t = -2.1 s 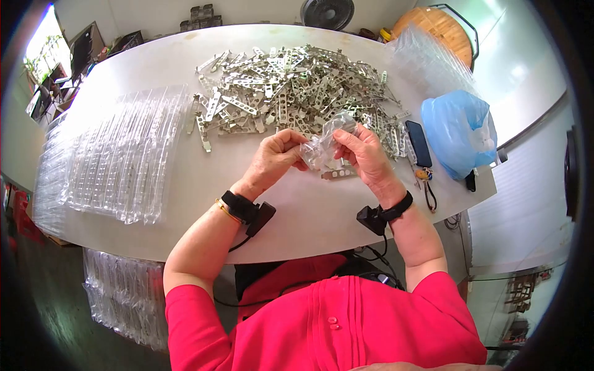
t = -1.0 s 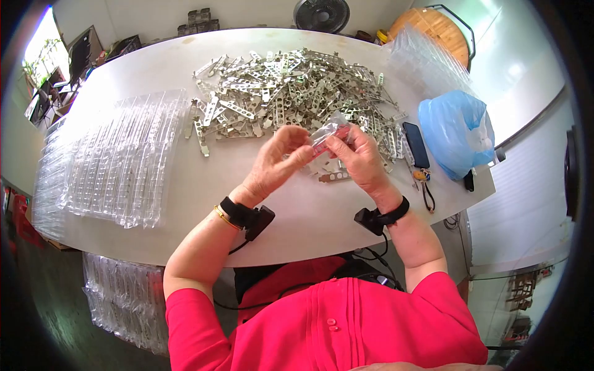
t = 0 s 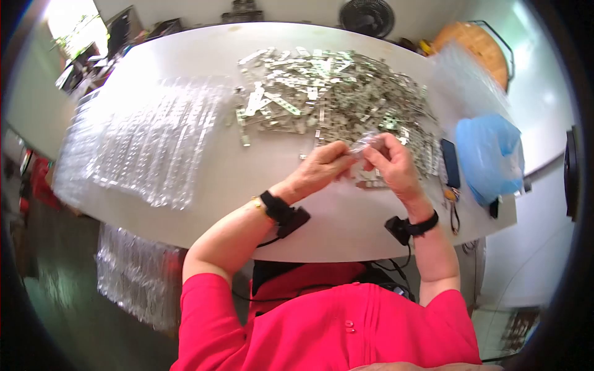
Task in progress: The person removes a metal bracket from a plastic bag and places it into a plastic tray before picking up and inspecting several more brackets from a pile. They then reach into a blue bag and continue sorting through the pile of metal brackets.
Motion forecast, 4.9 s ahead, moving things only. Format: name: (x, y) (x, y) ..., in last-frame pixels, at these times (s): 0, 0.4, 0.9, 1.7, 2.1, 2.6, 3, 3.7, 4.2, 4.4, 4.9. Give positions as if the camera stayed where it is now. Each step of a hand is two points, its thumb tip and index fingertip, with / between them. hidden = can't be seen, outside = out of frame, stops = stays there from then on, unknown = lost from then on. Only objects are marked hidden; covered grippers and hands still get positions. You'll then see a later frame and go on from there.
small clear plastic bag: (365, 146) (364, 142) (374, 150) (373, 160) (359, 147) hidden hidden hidden hidden hidden hidden
perforated metal bracket: (364, 146) (366, 142) (376, 149) (374, 158) (361, 145) (145, 72) (100, 89) (121, 85) (126, 92) (128, 94) (126, 104)
left hand: (353, 159)/(352, 164) (353, 156)/(351, 160) (353, 165)/(352, 160) (361, 166)/(358, 161) (343, 159)/(339, 158) (140, 96)/(140, 97) (98, 104)/(96, 105) (114, 101)/(114, 99) (117, 107)/(116, 106) (118, 108)/(117, 107) (96, 115)/(95, 114)
right hand: (367, 150)/(367, 147) (364, 148)/(364, 147) (381, 145)/(381, 146) (382, 157)/(383, 157) (373, 147)/(373, 134) (367, 203)/(365, 201) (368, 207)/(369, 212) (364, 205)/(367, 209) stops

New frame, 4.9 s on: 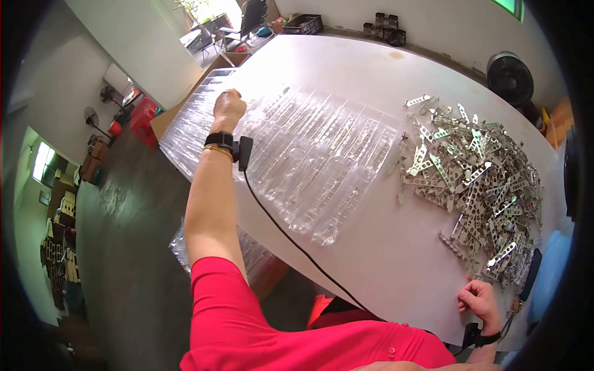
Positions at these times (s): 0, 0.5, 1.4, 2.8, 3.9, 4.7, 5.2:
left hand: (239, 100)/(238, 99) (224, 143)/(217, 144) (233, 128)/(229, 132) (483, 248)/(460, 267) (476, 261)/(463, 280) (474, 251)/(457, 272) (472, 216)/(455, 236)
right hand: (461, 293)/(462, 296) (462, 292)/(463, 295) (462, 291)/(463, 295) (463, 296)/(460, 298) (465, 281)/(470, 266) (460, 284)/(461, 270) (503, 264)/(504, 255)

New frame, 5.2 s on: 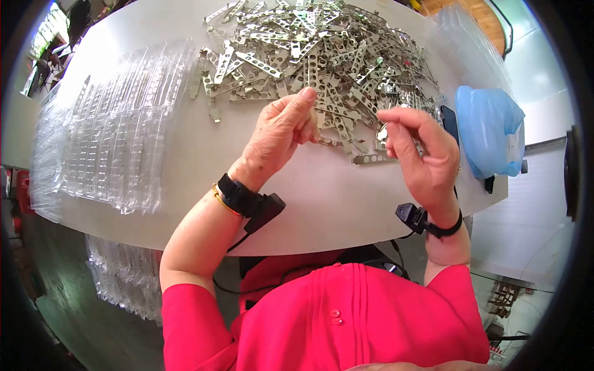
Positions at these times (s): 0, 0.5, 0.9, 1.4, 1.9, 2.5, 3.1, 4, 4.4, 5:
perforated metal bracket: (335, 114) (335, 114) (335, 114) (335, 114) (339, 110) (337, 85) (335, 85) (326, 81) stops
left hand: (306, 87)/(294, 123) (311, 80)/(296, 105) (314, 82)/(300, 92) (327, 109)/(326, 105) (325, 104)/(325, 101) (319, 95)/(320, 93) (304, 85)/(312, 85) (294, 83)/(295, 77) stops
right hand: (392, 127)/(386, 115) (407, 78)/(393, 70) (374, 65)/(362, 63) (372, 73)/(361, 71) (375, 74)/(365, 74) (372, 74)/(363, 75) (372, 74)/(365, 75) (367, 76)/(357, 80) (368, 76)/(358, 79) (371, 80)/(360, 74)

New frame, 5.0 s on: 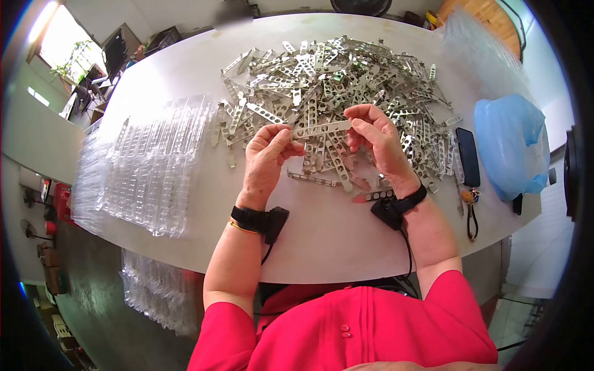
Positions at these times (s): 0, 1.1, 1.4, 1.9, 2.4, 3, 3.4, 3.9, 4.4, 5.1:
perforated metal bracket: (322, 129) (321, 131) (326, 133) (326, 132) (323, 132) (319, 191) (326, 228) (330, 232) (320, 227) (325, 229)
left hand: (285, 132)/(288, 127) (289, 134)/(292, 126) (296, 139)/(295, 129) (299, 140)/(299, 130) (295, 137)/(297, 130) (279, 130)/(286, 131) (284, 132)/(289, 134) stops
right hand: (356, 120)/(348, 115) (351, 126)/(347, 118) (350, 128)/(349, 109) (347, 130)/(346, 110) (345, 128)/(343, 115) (335, 161)/(338, 165) (329, 206)/(339, 206) (336, 211)/(341, 206) (339, 210)/(350, 206) (330, 186)/(333, 178)

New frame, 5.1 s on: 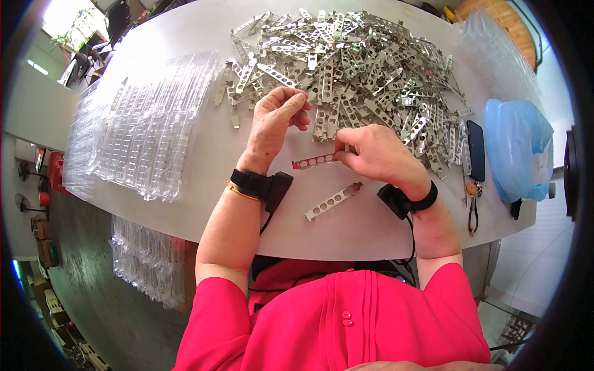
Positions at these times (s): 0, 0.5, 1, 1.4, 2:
perforated metal bracket: (318, 160) (340, 109) (333, 113) (333, 104) (337, 98)
left hand: (300, 95)/(305, 97) (306, 96)/(315, 95) (307, 99)/(314, 94) (295, 92)/(303, 83) (295, 97)/(306, 86)
right hand: (342, 156)/(345, 149) (359, 128)/(364, 132) (352, 129)/(361, 132) (356, 129)/(357, 115) (365, 107)/(365, 95)

